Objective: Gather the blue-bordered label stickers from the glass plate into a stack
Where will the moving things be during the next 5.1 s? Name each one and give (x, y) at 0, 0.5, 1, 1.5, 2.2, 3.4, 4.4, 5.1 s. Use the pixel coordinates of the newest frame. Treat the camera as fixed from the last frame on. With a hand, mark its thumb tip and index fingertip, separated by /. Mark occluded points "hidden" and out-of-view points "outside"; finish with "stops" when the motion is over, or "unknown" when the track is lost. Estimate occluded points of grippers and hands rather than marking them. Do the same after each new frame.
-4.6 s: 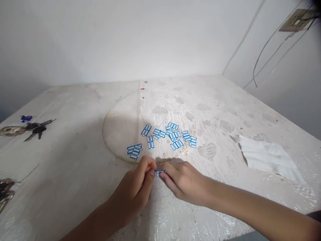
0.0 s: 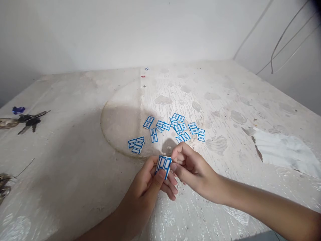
stack of blue-bordered label stickers: (164, 167) (168, 172) (164, 171) (164, 171) (164, 172) (160, 167) (159, 172) (158, 175)
left hand: (168, 167)/(172, 172) (167, 166)/(173, 175) (162, 161)/(171, 171) (161, 161)/(171, 173) (162, 161)/(170, 172) (157, 157)/(164, 165) (157, 159)/(165, 169) (158, 163)/(163, 168)
right hand: (171, 165)/(174, 163) (171, 168)/(175, 170) (170, 167)/(174, 170) (170, 171)/(168, 168) (174, 171)/(157, 158) (173, 175)/(157, 148) (173, 179)/(155, 153) (173, 182)/(158, 151)

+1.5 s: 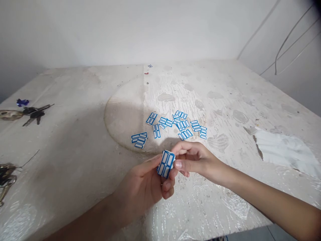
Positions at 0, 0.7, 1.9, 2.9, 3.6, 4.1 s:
stack of blue-bordered label stickers: (167, 164) (167, 165) (162, 161) (162, 165) (161, 168) (171, 174)
left hand: (164, 155)/(174, 166) (165, 155)/(173, 165) (160, 151)/(167, 158) (160, 153)/(168, 162) (161, 157)/(166, 162) (166, 163)/(171, 173)
right hand: (173, 164)/(171, 161) (176, 165)/(161, 151) (176, 168)/(161, 142) (176, 172)/(159, 146) (176, 174)/(162, 144) (173, 180)/(178, 179)

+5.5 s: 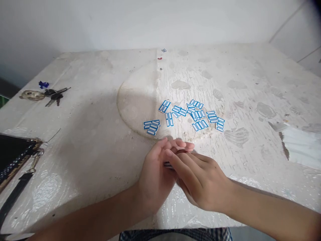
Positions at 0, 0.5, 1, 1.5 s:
stack of blue-bordered label stickers: (169, 165) (187, 155) (191, 153) (188, 159)
left hand: (169, 138)/(179, 148) (174, 142)/(183, 147) (180, 148)/(195, 174) (183, 148)/(196, 181)
right hand: (178, 173)/(164, 154) (194, 160)/(183, 137) (197, 153)/(183, 136) (195, 156)/(179, 144)

